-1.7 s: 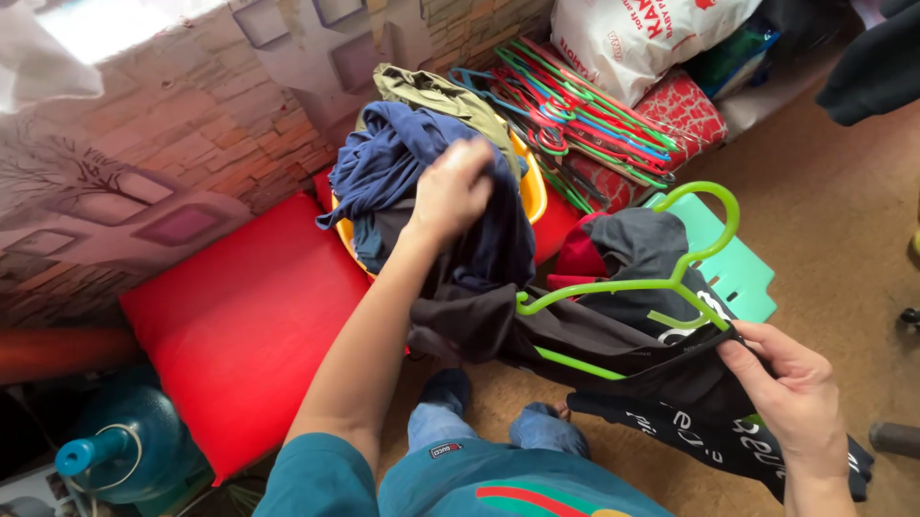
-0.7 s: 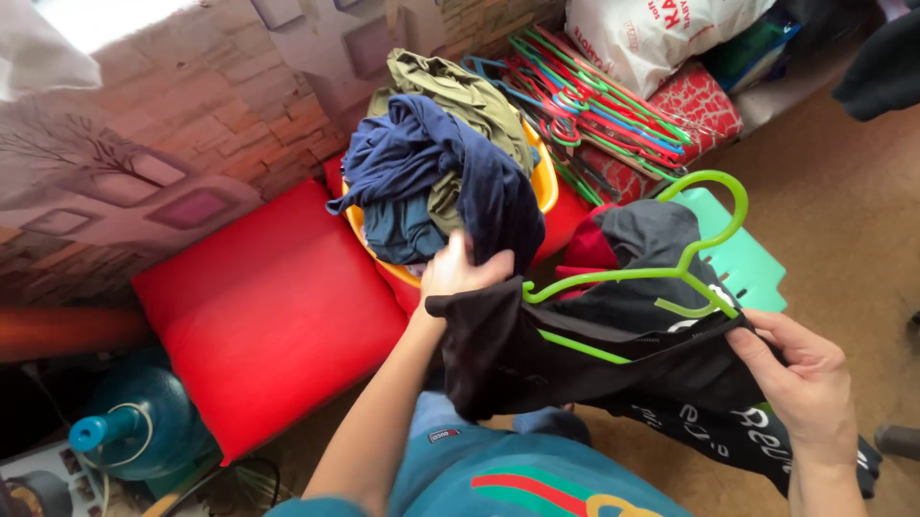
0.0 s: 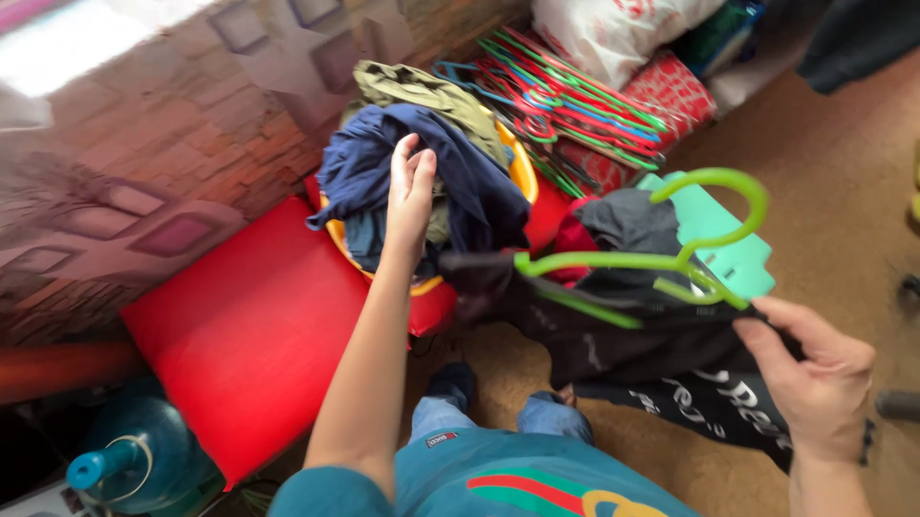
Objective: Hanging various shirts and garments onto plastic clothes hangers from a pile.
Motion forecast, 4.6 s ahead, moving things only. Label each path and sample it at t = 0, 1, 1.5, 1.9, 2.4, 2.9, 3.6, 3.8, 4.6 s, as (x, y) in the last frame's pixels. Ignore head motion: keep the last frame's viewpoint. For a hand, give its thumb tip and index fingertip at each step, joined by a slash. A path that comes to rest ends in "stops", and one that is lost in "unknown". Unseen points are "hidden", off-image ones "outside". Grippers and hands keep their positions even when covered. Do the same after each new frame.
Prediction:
black Nike shirt: (604, 337) (735, 413) (767, 429) (884, 392) outside (897, 329) outside (816, 293) (816, 293)
lime green hanger: (668, 264) (789, 367) (782, 374) outside outside (841, 253) (795, 274) stops
navy blue shirt: (438, 165) (418, 167) stops
pink hanger: (581, 64) (581, 64) (581, 64) (581, 64) (581, 64) (581, 64) (581, 64) (581, 64) (605, 55)
left hand: (427, 156)/(417, 135) (682, 350)/(677, 324) (646, 351)/(609, 332) (803, 261)/(762, 248) (828, 199)/(806, 176) (725, 233)/(705, 219) (693, 181)/(678, 160) (641, 116)/(626, 98) (610, 113)/(591, 85)
right hand: (746, 323)/(756, 305) (781, 435)/(794, 419) (817, 488)/(832, 464) outside (866, 365)/(851, 355) (866, 359)/(868, 368) (758, 186)/(753, 180) (657, 104)/(653, 96) (627, 72)/(633, 54)

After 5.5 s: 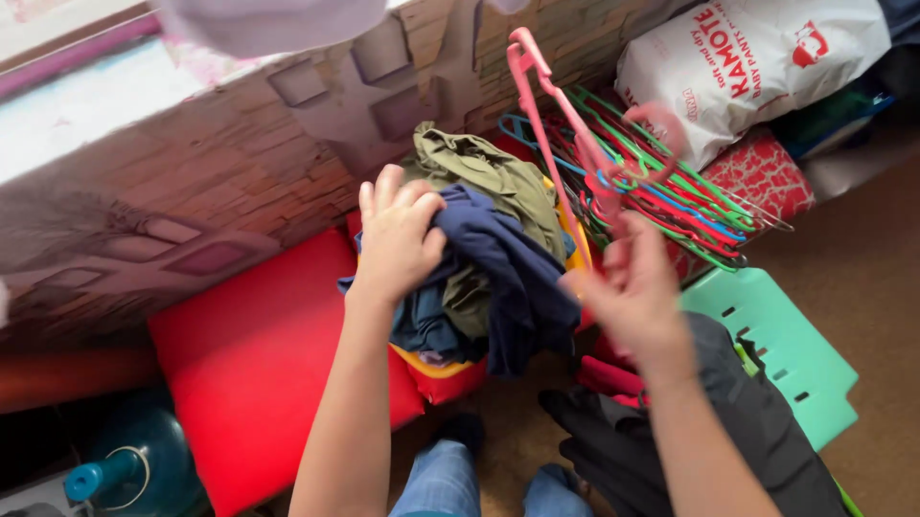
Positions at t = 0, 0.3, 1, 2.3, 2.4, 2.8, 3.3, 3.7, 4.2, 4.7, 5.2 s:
navy blue shirt: (489, 258) (551, 283) (529, 338) (625, 433) (604, 426) (591, 360) (585, 382) (603, 399) (605, 397) (519, 362) (524, 393)
pink hanger: (589, 180) (552, 167) (648, 284) (754, 283) (704, 275) (664, 318) (687, 309) (773, 327) (764, 333) (623, 442) (691, 318)
left hand: (431, 232)/(442, 209) (487, 239)/(485, 230) (547, 295)/(564, 268) (571, 499)/(576, 478) (609, 455)/(620, 373) (589, 325)/(562, 306) (529, 304)/(530, 289) (549, 366)/(553, 305) (517, 368)/(531, 370) (535, 291)/(548, 275) (581, 345)/(575, 330)
right hand: (571, 278)/(608, 221) (585, 280)/(589, 243) (593, 392)/(682, 322) (712, 400)/(736, 332) (676, 394)/(702, 327) (587, 423)/(707, 352) (676, 405)/(679, 363) (734, 408)/(745, 373) (744, 401)/(744, 374) outside/(668, 488) (705, 440)/(701, 432)

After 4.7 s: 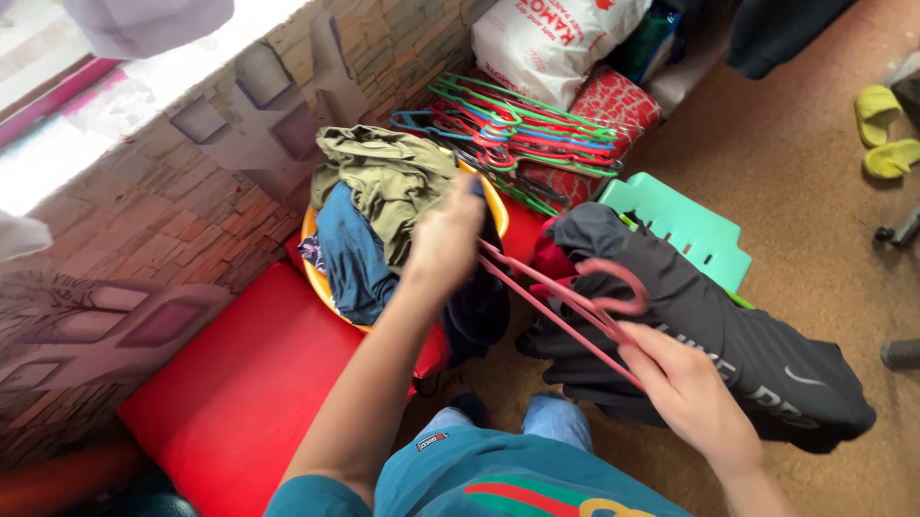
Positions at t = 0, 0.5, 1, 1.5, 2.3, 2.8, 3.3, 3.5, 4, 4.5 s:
navy blue shirt: (479, 294) (485, 306) (460, 317) (464, 321) (556, 337) (663, 374) (837, 355) (740, 328) (694, 306) (694, 306)
pink hanger: (575, 309) (582, 184) (523, 212) (452, 260) (605, 278) (657, 329) outside (799, 214) (636, 215) (636, 215)
left hand: (465, 224)/(472, 208) (511, 240)/(502, 232) (419, 259)/(407, 266) (380, 293)/(361, 302) (432, 286)/(436, 262) (534, 295)/(530, 290) (809, 153)/(779, 146) (712, 163)/(696, 159) (555, 189)/(549, 181) (349, 165)/(356, 162)
right hand: (627, 352)/(618, 326) (619, 262)/(614, 258) (526, 315)/(533, 301) (580, 264)/(559, 247) (689, 332)/(687, 306) (804, 430)/(806, 415) outside (895, 290)/(902, 286) (728, 223)/(717, 213) (462, 199)/(486, 155)

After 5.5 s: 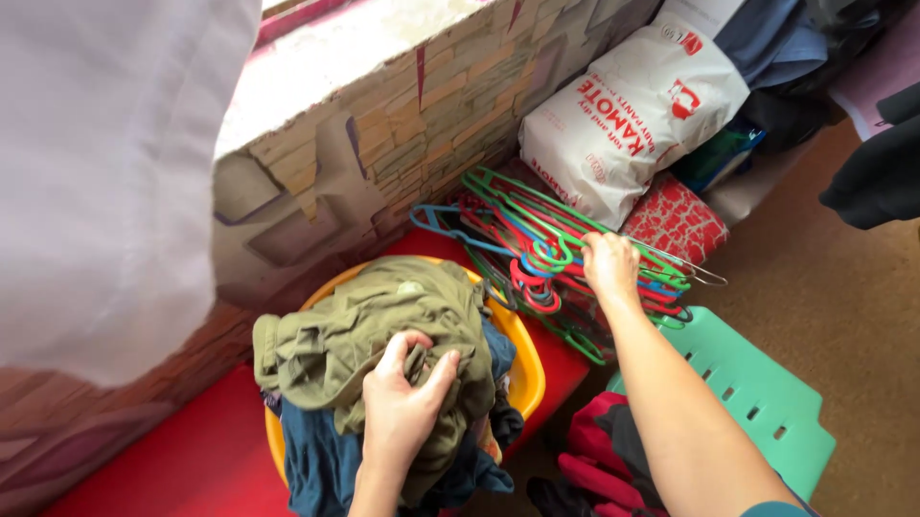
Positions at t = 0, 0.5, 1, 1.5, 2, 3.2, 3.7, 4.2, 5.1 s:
olive green T-shirt: (388, 345) (385, 352) (415, 399) (443, 443) (423, 413) outside outside outside outside
green hanger: (568, 223) (584, 212) (478, 289) (538, 438) (576, 473) outside outside outside outside
left hand: (455, 355)/(430, 351) (426, 358)/(421, 358) outside/(405, 494) (380, 462)/(350, 435) (299, 412)/(260, 405) outside outside/(406, 479) outside outside
right hand: (584, 249)/(585, 238) (613, 225)/(605, 210) (462, 414)/(455, 398) outside/(537, 515) outside outside outside outside outside

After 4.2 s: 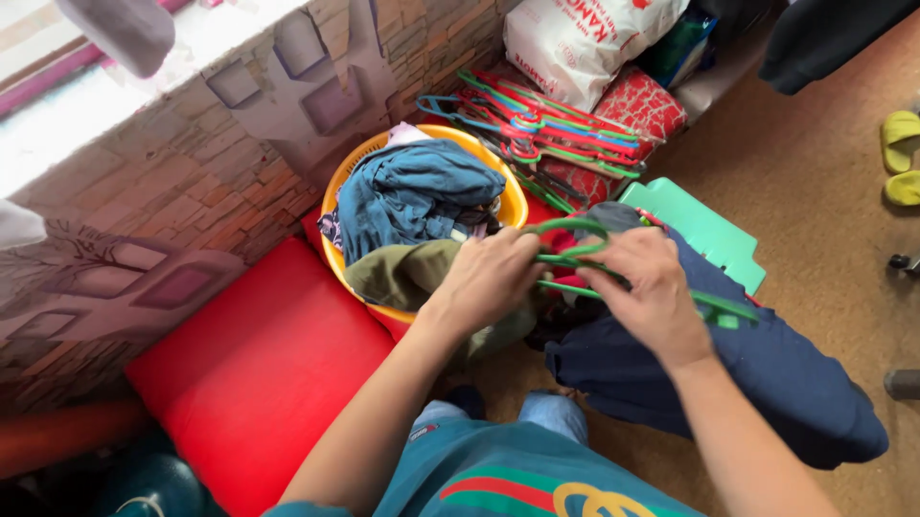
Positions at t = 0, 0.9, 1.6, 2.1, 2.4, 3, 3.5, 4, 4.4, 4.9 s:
olive green T-shirt: (438, 287) (456, 315) (466, 322) (563, 329) (544, 309) (527, 337) (566, 335) (597, 336) (610, 354) (616, 359)
green hanger: (589, 273) (433, 287) (444, 276) (542, 279) (474, 252) (485, 281) (555, 284) (604, 306) (644, 326) (695, 359)
left hand: (546, 270)/(529, 258) (400, 302)/(379, 315) (401, 246)/(402, 246) (513, 291)/(477, 283) (448, 265)/(428, 267) (454, 290)/(424, 293) (522, 291)/(491, 284) (542, 277)/(541, 233) (472, 252)/(470, 256) (413, 201)/(416, 208)
right hand: (581, 272)/(579, 254) (606, 266)/(582, 248) (616, 323)/(612, 304) (709, 308)/(702, 298) (653, 363)/(694, 327) (676, 341)/(672, 324) (750, 366)/(750, 356) (698, 377)/(702, 354) (744, 396)/(750, 380) (781, 441)/(789, 419)

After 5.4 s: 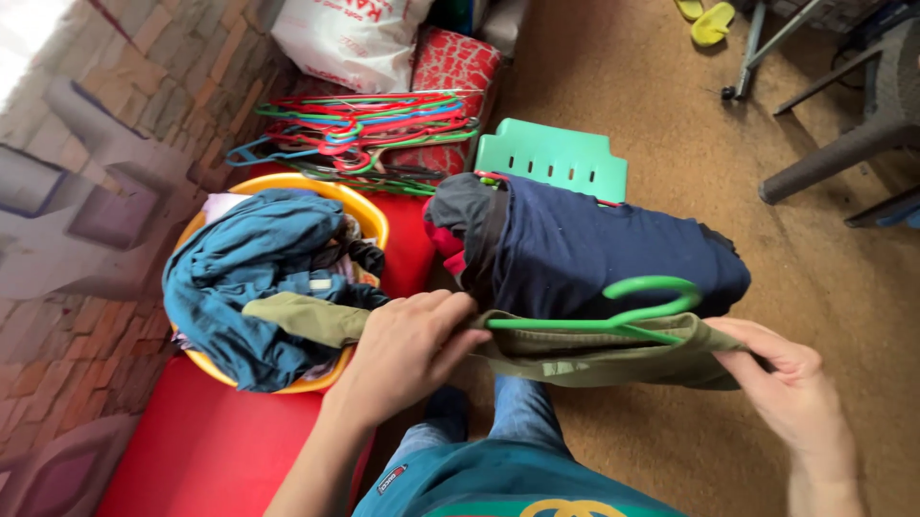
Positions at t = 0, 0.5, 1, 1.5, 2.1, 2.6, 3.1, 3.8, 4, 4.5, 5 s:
olive green T-shirt: (575, 356) (576, 357) (603, 265) (598, 266) (522, 226) stops
green hanger: (611, 325) (606, 298) (699, 71) (619, 113) (561, 144) (561, 144) (561, 144) (561, 144) (561, 144) (561, 144) hidden
teal blue garment: (252, 280) (252, 280) (252, 280) (252, 280) (270, 243) (254, 232) (241, 219) (230, 218) (241, 228) (256, 225) (246, 228)
red hanger: hidden hidden hidden hidden (369, 91) (369, 91) (352, 79) (355, 85) (349, 83) (208, 51) (219, 110)
left hand: (487, 336)/(457, 324) (510, 284)/(480, 255) (594, 72)/(555, 68) (538, 142)/(525, 128) (223, 279)/(171, 298) (210, 198)/(204, 206) (208, 204)/(196, 212) (205, 206)/(192, 213) (206, 209)/(195, 215) (162, 207)/(156, 214) (178, 272)/(169, 267)
right hand: (715, 351)/(698, 331) (719, 375)/(729, 369) (874, 172)/(873, 165) (619, 229)/(616, 198) (377, 223)/(369, 213) (365, 104)/(361, 95) (367, 87)/(357, 75) (354, 76)/(360, 74) (339, 80)/(341, 75) (231, 169)/(219, 109) (218, 146)/(205, 143)

